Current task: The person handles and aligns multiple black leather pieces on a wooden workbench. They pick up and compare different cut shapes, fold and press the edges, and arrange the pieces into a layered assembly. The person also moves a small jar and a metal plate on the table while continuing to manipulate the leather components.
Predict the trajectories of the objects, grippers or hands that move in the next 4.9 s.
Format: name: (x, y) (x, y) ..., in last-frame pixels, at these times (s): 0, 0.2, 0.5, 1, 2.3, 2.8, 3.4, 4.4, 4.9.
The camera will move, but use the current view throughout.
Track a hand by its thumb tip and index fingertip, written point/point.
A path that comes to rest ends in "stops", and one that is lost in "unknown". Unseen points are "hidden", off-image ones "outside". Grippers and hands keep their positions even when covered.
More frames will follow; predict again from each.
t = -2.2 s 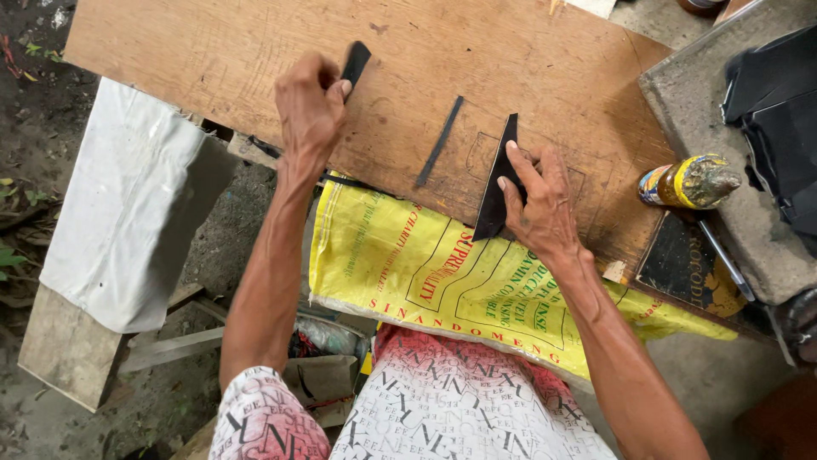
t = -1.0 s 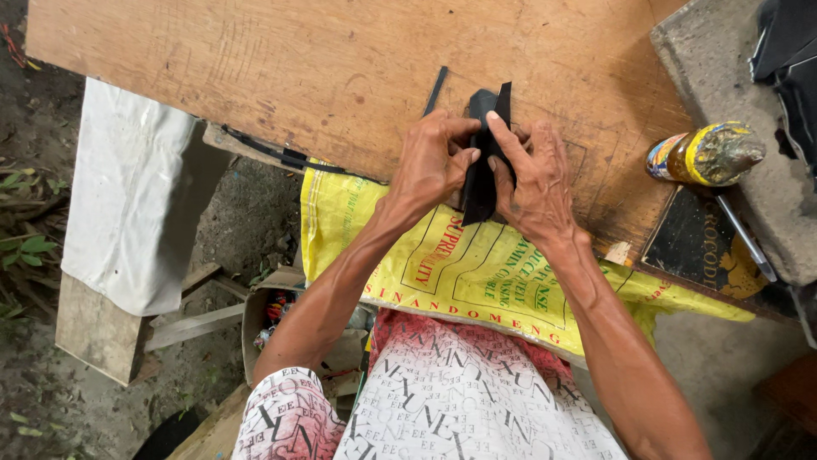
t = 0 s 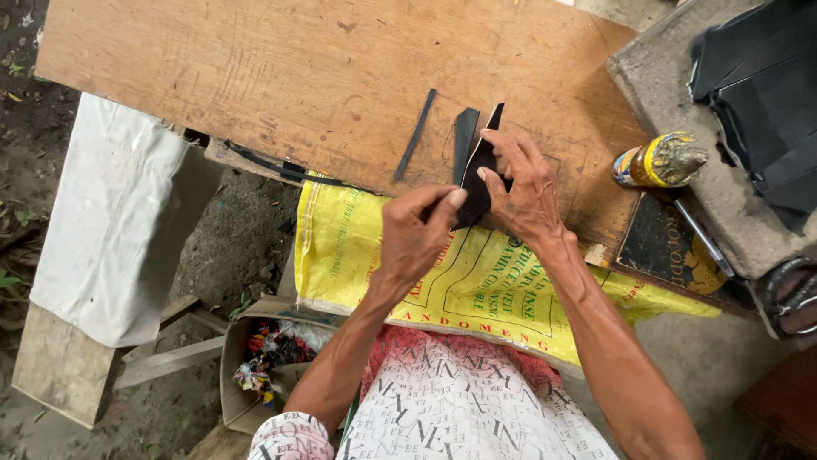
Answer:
three-pointed black leather piece: (479, 179) (488, 145) (496, 191) stops
small glass glue jar: (640, 166) (640, 166) (640, 166) hidden (698, 304) (678, 281) (668, 214) (650, 191) (650, 191)
glue-crusted yellow jar lid: (674, 160) (674, 160) (674, 160) hidden (700, 302) (686, 280) (624, 100) (567, 77) (567, 77)
left hand: (459, 193)/(459, 190) (513, 180)/(513, 169) (458, 148)/(458, 137) (675, 216)/(733, 165) (696, 355)/(752, 289) (708, 304)/(713, 267) (623, 116)/(651, 52) (310, 3)/outside (425, 136)/(406, 131)
right hand: (486, 174)/(487, 135) (485, 170)/(490, 137) (521, 191)/(539, 175) (637, 191)/(718, 163) (622, 214)/(669, 158) (626, 249)/(694, 219) (612, 212)/(699, 189) (491, 135)/(505, 105) (528, 167)/(541, 133)

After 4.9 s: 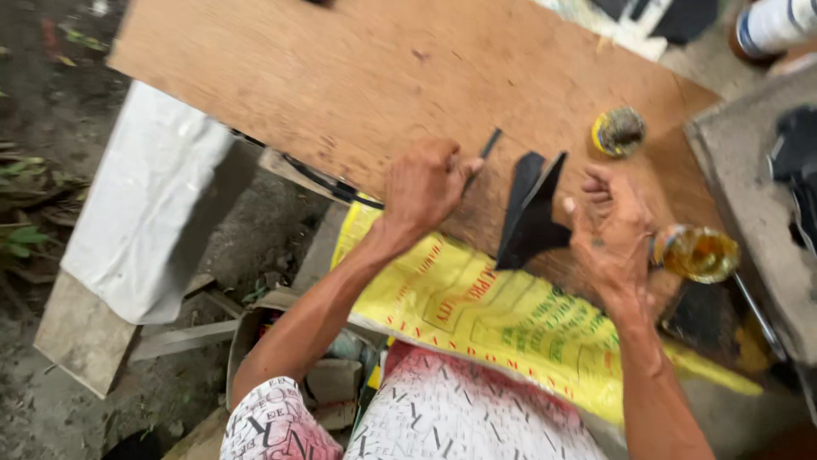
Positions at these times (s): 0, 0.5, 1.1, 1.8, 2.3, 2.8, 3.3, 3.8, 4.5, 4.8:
narrow tapered black leather piece: (520, 192) (520, 192) (530, 171) (493, 191) (546, 237) (583, 255) (576, 241) (580, 241) (598, 230) (604, 231)
thin black leather strip: (480, 160) (460, 132) (423, 139) stops
left hand: (467, 161)/(448, 153) (410, 134)/(408, 111) (509, 179)/(512, 141) (482, 195)/(486, 160) (531, 252)/(535, 203) (570, 271)/(582, 211) (566, 259)/(575, 199) (566, 258)/(576, 196) (579, 254)/(585, 179) (585, 266)/(589, 172)
right hand: (568, 205)/(586, 174) (730, 305)/(714, 267) (726, 290)/(703, 275) (735, 294)/(706, 276) (734, 257)/(714, 237) (597, 250)/(610, 211) (584, 262)/(585, 239) (593, 266)/(589, 234) (605, 280)/(598, 252) (600, 276)/(599, 251)

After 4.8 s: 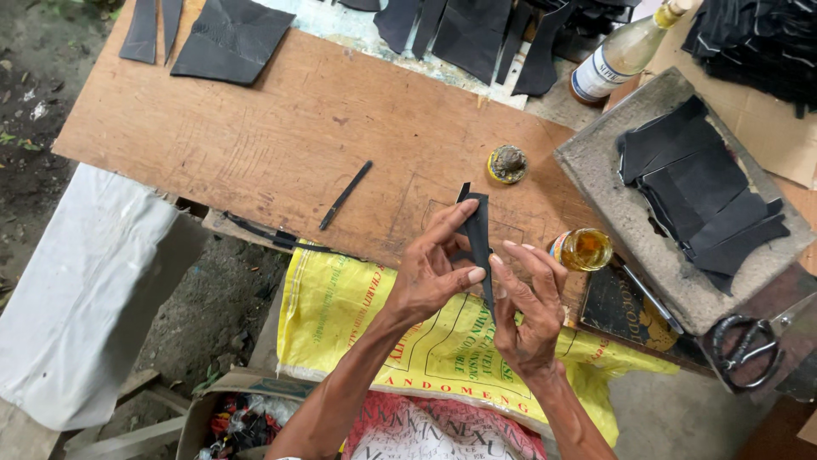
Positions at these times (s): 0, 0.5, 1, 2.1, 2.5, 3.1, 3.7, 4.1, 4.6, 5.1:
narrow tapered black leather piece: (479, 238) (474, 227) (471, 224) (460, 216) (469, 223) (462, 218) (474, 232) (473, 233) (481, 249) (491, 260)
left hand: (486, 275)/(474, 202) (480, 270)/(468, 195) (480, 270)/(466, 192) (472, 255)/(446, 181) (477, 265)/(458, 190) (470, 256)/(447, 186) (474, 265)/(466, 199) (475, 267)/(466, 200) (478, 288)/(482, 215) (485, 286)/(492, 234)
right hand: (504, 283)/(492, 260) (502, 281)/(490, 262) (506, 284)/(495, 257) (479, 282)/(494, 285) (460, 289)/(483, 248) (482, 284)/(490, 279) (507, 272)/(492, 246) (518, 269)/(489, 248) (518, 256)/(507, 218) (610, 255)/(584, 238)

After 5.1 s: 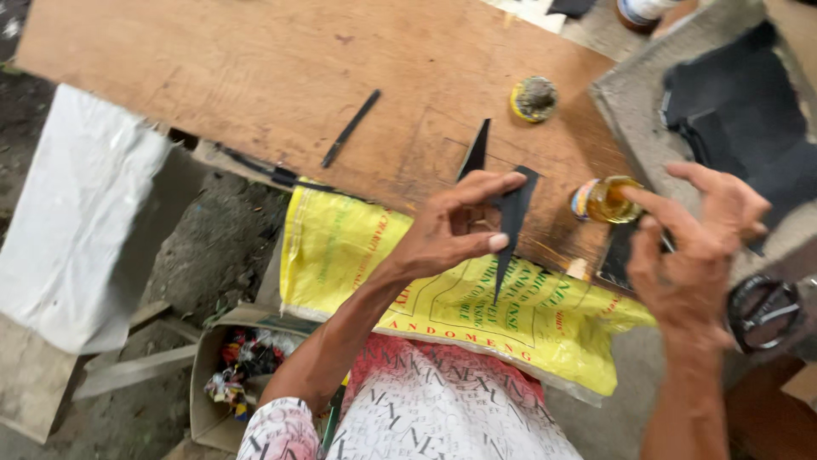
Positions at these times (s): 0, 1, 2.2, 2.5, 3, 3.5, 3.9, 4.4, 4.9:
narrow tapered black leather piece: (513, 215) (461, 176) (508, 211) (528, 222) (529, 230) (527, 242) (526, 241) (526, 248) (531, 250)
left hand: (504, 242)/(516, 185) (448, 196)/(442, 174) (496, 237)/(512, 189) (513, 252)/(531, 200) (514, 262)/(534, 203) (515, 273)/(542, 201) (516, 269)/(541, 197) (516, 275)/(546, 202) (515, 282)/(549, 209)
right hand: (648, 216)/(621, 195) (650, 229)/(621, 218) (657, 216)/(636, 211) (556, 204)/(584, 162) (566, 204)/(586, 160) (563, 208)/(579, 168) (554, 218)/(566, 183) (561, 218)/(572, 178) (573, 212)/(585, 174)

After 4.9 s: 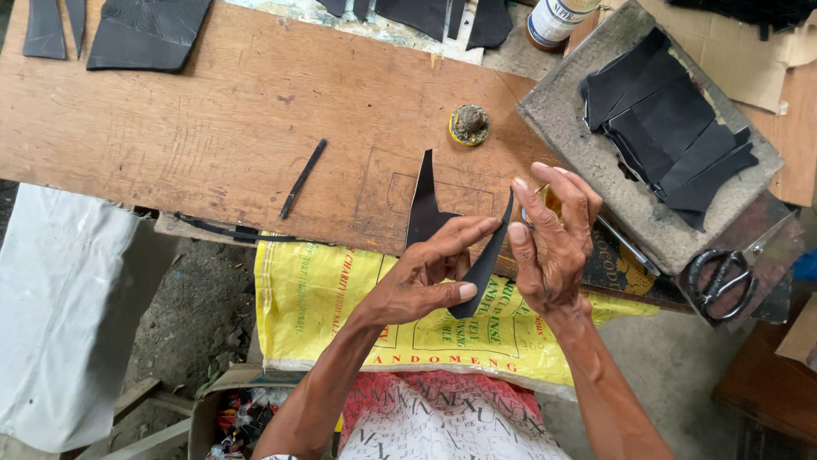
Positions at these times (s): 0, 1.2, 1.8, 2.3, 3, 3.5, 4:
narrow tapered black leather piece: (485, 264) (474, 239) (471, 236) (463, 228) (448, 215) (441, 207) (465, 236)
left hand: (476, 299)/(495, 222) (476, 271)/(474, 192) (472, 265)/(468, 186) (466, 254)/(455, 179) (456, 239)/(434, 167) (450, 232)/(423, 163) (468, 263)/(458, 185)
right hand: (512, 223)/(516, 185) (490, 256)/(498, 207) (486, 267)/(483, 220) (487, 275)/(475, 239) (486, 270)/(476, 225) (481, 285)/(469, 252) (488, 259)/(475, 209)

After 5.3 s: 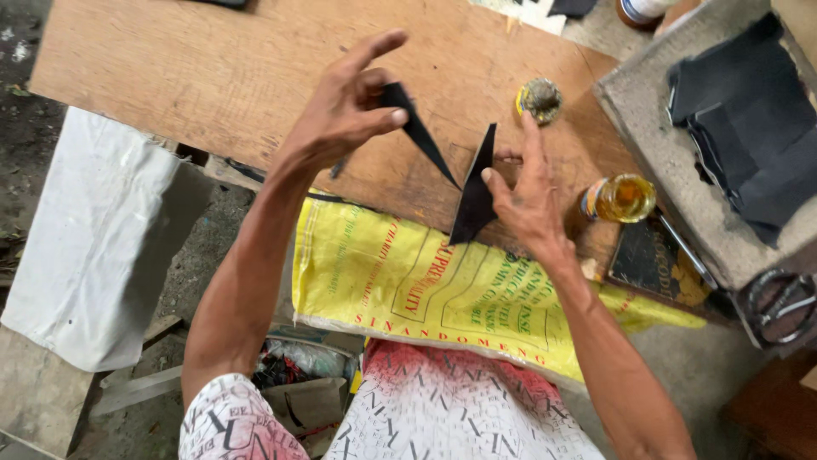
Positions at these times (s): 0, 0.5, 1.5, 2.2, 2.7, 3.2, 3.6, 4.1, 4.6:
narrow tapered black leather piece: (415, 125) (428, 67) (450, 90) (451, 79) (450, 75) (443, 63) stops
three-pointed black leather piece: (477, 195) (473, 123) (470, 110) (470, 112) (461, 141) (468, 95) stops
glue-crusted yellow jar lid: (537, 101) (537, 101) (537, 101) (537, 101) (537, 101) (537, 101) (537, 101) (545, 98) (576, 217)
left hand: (397, 120)/(389, 35) (426, 53)/(428, 3) (451, 65)/(459, 45) (438, 108)/(441, 87) (430, 108)/(442, 62) (272, 117)/(268, 114) (415, 179)/(403, 147) (524, 114)/(544, 74) (571, 252)/(575, 191)
right hand: (488, 173)/(531, 107) (488, 87)/(510, 20) (481, 82)/(507, 17) (485, 84)/(516, 10) (460, 92)/outside (516, 130)/(548, 83) (535, 239)/(553, 218) (578, 234)/(582, 186) (602, 243)/(596, 205)

